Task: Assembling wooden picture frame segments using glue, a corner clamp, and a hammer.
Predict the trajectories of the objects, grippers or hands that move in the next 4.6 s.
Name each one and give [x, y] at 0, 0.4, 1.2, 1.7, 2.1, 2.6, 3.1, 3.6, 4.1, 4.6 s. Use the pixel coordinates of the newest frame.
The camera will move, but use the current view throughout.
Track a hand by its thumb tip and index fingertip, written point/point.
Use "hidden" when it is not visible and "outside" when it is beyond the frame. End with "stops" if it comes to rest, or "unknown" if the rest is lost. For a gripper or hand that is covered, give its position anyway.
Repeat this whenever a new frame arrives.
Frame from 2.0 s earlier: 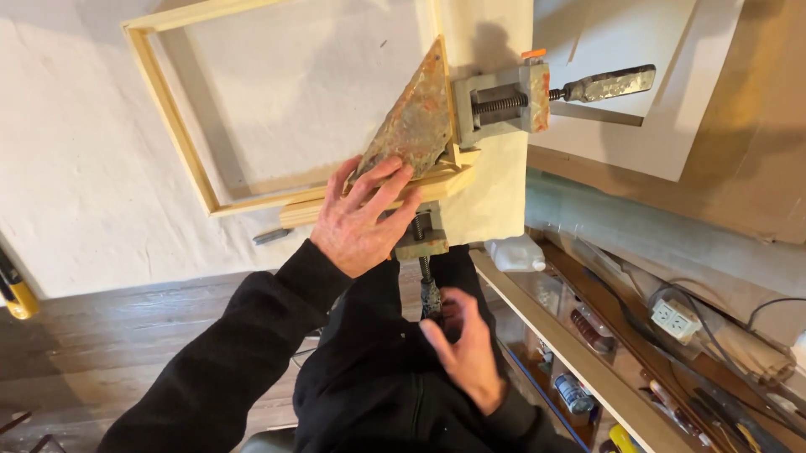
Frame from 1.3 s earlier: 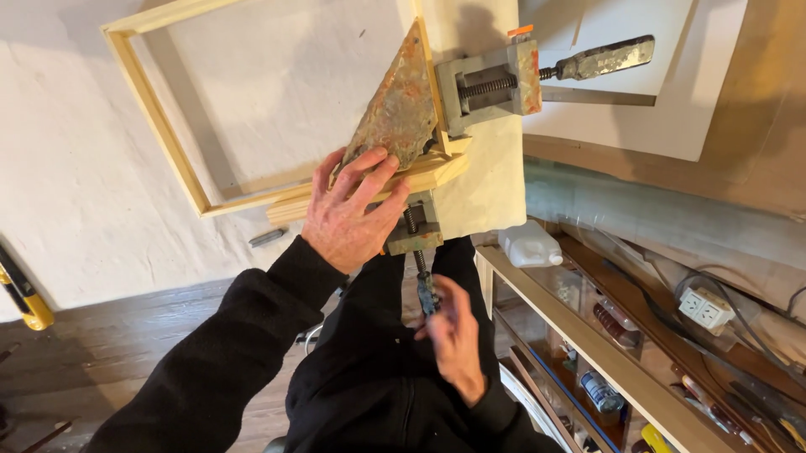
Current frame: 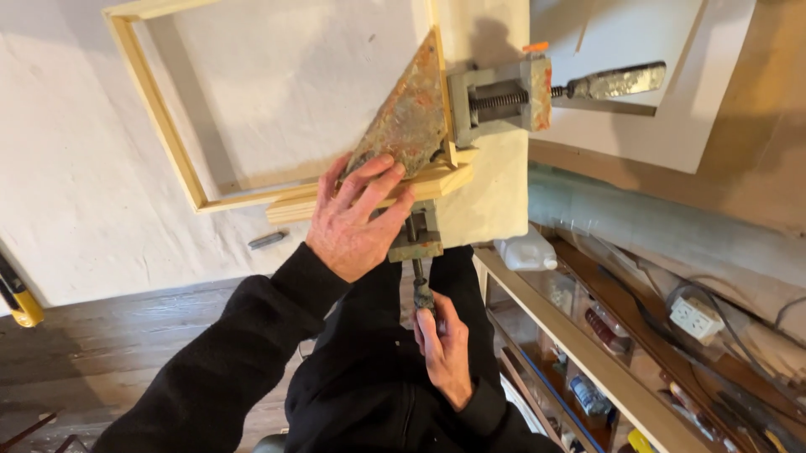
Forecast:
black clamp screw handle: [424, 302] [425, 310] [441, 303] stops
black clamp screw handle: [618, 82] [618, 82] [618, 82] [618, 82] [618, 82] [611, 84] [607, 88] [607, 88] [602, 86] [588, 103]
rectangular wooden picture frame: [287, 86] [287, 86] [287, 86] [309, 96] [319, 82] stops
left hand: [395, 212]/[407, 192] [396, 210]/[408, 191] [443, 218]/[457, 167] [446, 212]/[455, 181] [441, 211]/[455, 180] [445, 201]/[456, 171] [443, 207]/[455, 176] [446, 209]/[457, 183] [441, 206]/[451, 176] [443, 203]/[456, 172]
right hand: [421, 310]/[418, 293] [436, 304]/[409, 303] outside outside [535, 60]/outside [604, 79]/[595, 90] [613, 102]/[603, 83] [610, 109]/[607, 71] [595, 94]/[589, 98] [576, 109]/[589, 104]

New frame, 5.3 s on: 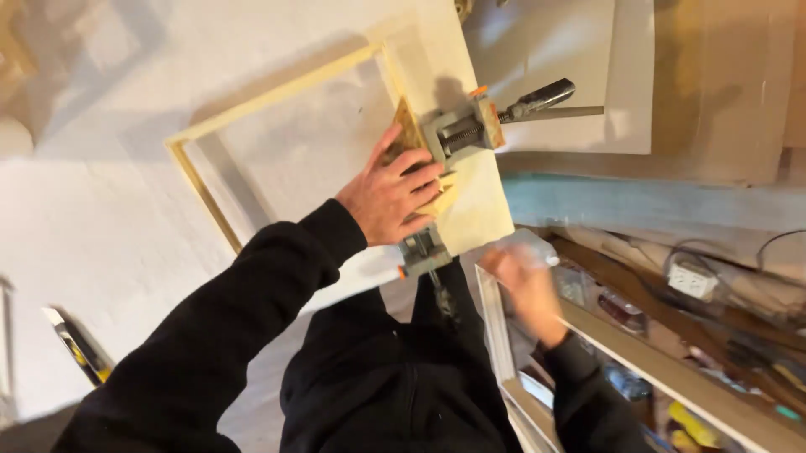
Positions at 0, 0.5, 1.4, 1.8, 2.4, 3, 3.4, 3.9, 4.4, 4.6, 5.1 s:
short mitered wooden strip: [441, 198] [441, 198] [441, 198] [440, 212] [431, 211] [378, 241] stops
left hand: [431, 224]/[434, 194] [431, 227]/[438, 194] [429, 230]/[436, 195] [424, 233]/[436, 198] [424, 227]/[443, 189] [319, 244]/[329, 230] stops
right hand: [506, 258]/[490, 257] [453, 308]/[431, 318] [436, 318]/[437, 301] [404, 269]/[451, 231] [409, 252]/[441, 219] [411, 246]/[443, 221] [415, 244]/[439, 224] [417, 245]/[436, 224] [402, 242]/[447, 218] stops

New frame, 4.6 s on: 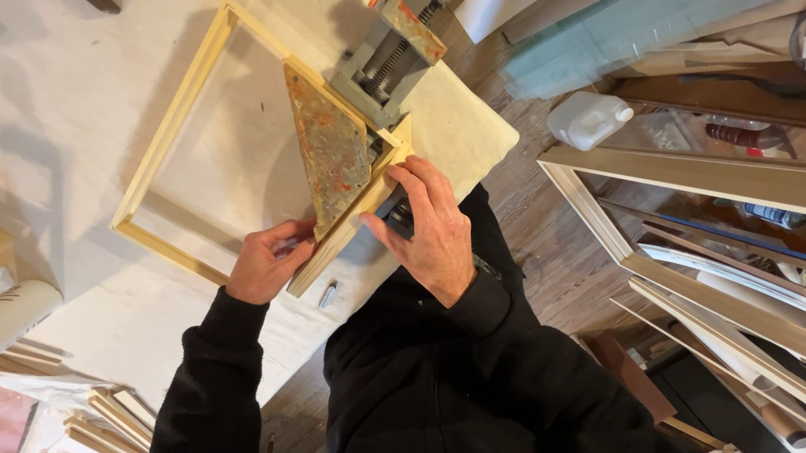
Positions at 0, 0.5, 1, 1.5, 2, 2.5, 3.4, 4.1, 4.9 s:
left hand: [313, 244]/[319, 221] [312, 244]/[318, 221] [311, 244]/[317, 223] [311, 246]/[318, 223] [311, 247]/[317, 223] [309, 247]/[314, 222] [306, 250]/[309, 226] [305, 248]/[308, 222] [368, 207]/[389, 152]
right hand: [365, 217]/[394, 169] [365, 220]/[395, 170] [362, 220]/[386, 164] [361, 221]/[383, 161] [360, 219]/[379, 160] [369, 210]/[410, 140] [368, 209]/[405, 146] stops

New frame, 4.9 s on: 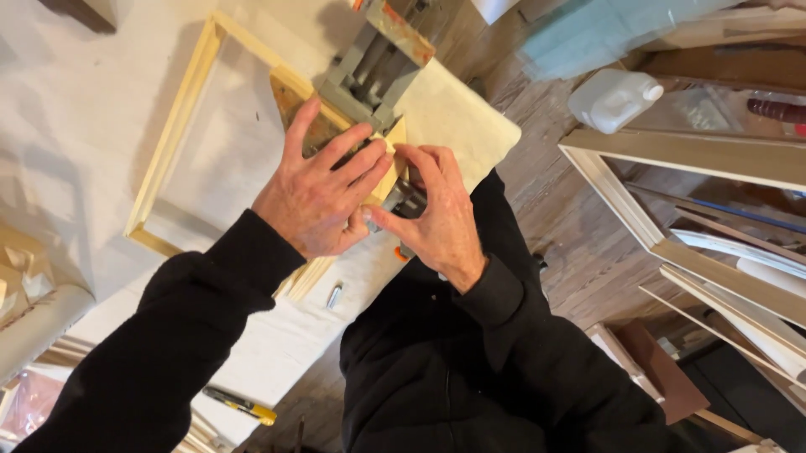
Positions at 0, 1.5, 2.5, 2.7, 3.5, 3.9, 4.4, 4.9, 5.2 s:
short mitered wooden strip: [349, 223] [357, 207] [365, 215] stops
right hand: [369, 215]/[400, 150] [373, 205]/[404, 142] [371, 208]/[410, 140] [373, 208]/[403, 144] [431, 173]/[433, 171] [470, 267]/[481, 239] [480, 241]/[465, 267] [478, 266]/[480, 239] [466, 263]/[474, 247]

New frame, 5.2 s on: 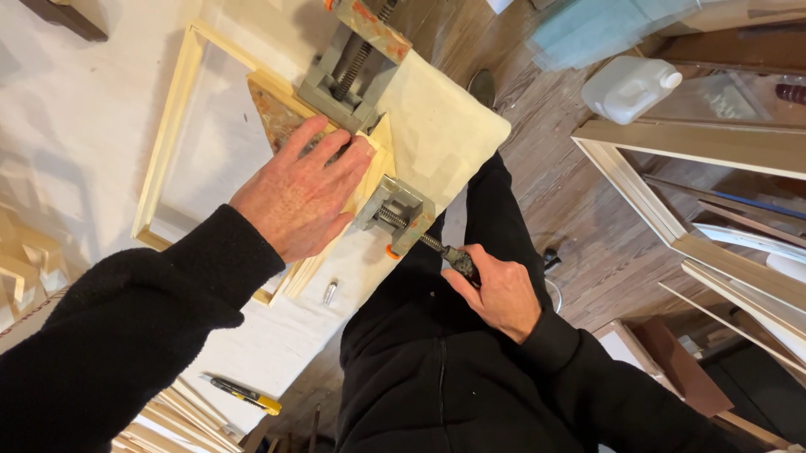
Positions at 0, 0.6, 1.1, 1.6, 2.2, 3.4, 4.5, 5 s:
black clamp screw handle: [463, 266] [453, 271] [453, 266] [452, 264] [451, 267] [439, 275] stops
left hand: [350, 217]/[359, 150] [343, 216]/[354, 150] [353, 212]/[361, 145] [376, 216]/[368, 195] [377, 140]/[362, 143] [384, 197]/[354, 166] [426, 197]/[382, 164] [434, 188]/[398, 169]
right hand: [453, 270]/[463, 253] [438, 268]/[451, 271] [435, 272]/[450, 252] [434, 269]/[451, 256] [435, 269]/[453, 260] [378, 140]/[401, 132] [376, 140]/[403, 132] [393, 129]/[408, 131]

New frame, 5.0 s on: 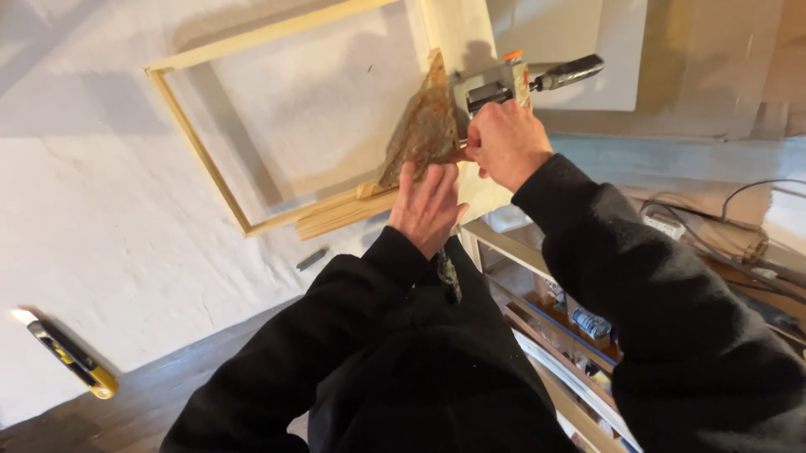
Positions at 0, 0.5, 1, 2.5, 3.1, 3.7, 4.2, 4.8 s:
black clamp screw handle: [450, 278] [450, 278] [455, 270] [437, 298] [437, 298] [437, 298] [437, 298] hidden
black clamp screw handle: [569, 73] [569, 73] [557, 55] [541, 27] stops
small metal strip of V-nails: [311, 258] [311, 258] [311, 258] [337, 284] [384, 303] [401, 299] [328, 268] [334, 241]
left hand: [462, 208]/[441, 182] [462, 250]/[442, 228] [467, 248]/[468, 271] [346, 271]/[335, 267] [413, 289]/[413, 275] [421, 289]/[423, 279] [339, 259]/[329, 249] [436, 171]/[428, 166]
right hand: [463, 151]/[475, 158] [554, 94]/[570, 56] [545, 73]/[561, 59] [425, 255]/[401, 246] [418, 288]/[399, 287] [429, 285]/[414, 281] [445, 215]/[435, 217] [453, 136]/[442, 134]

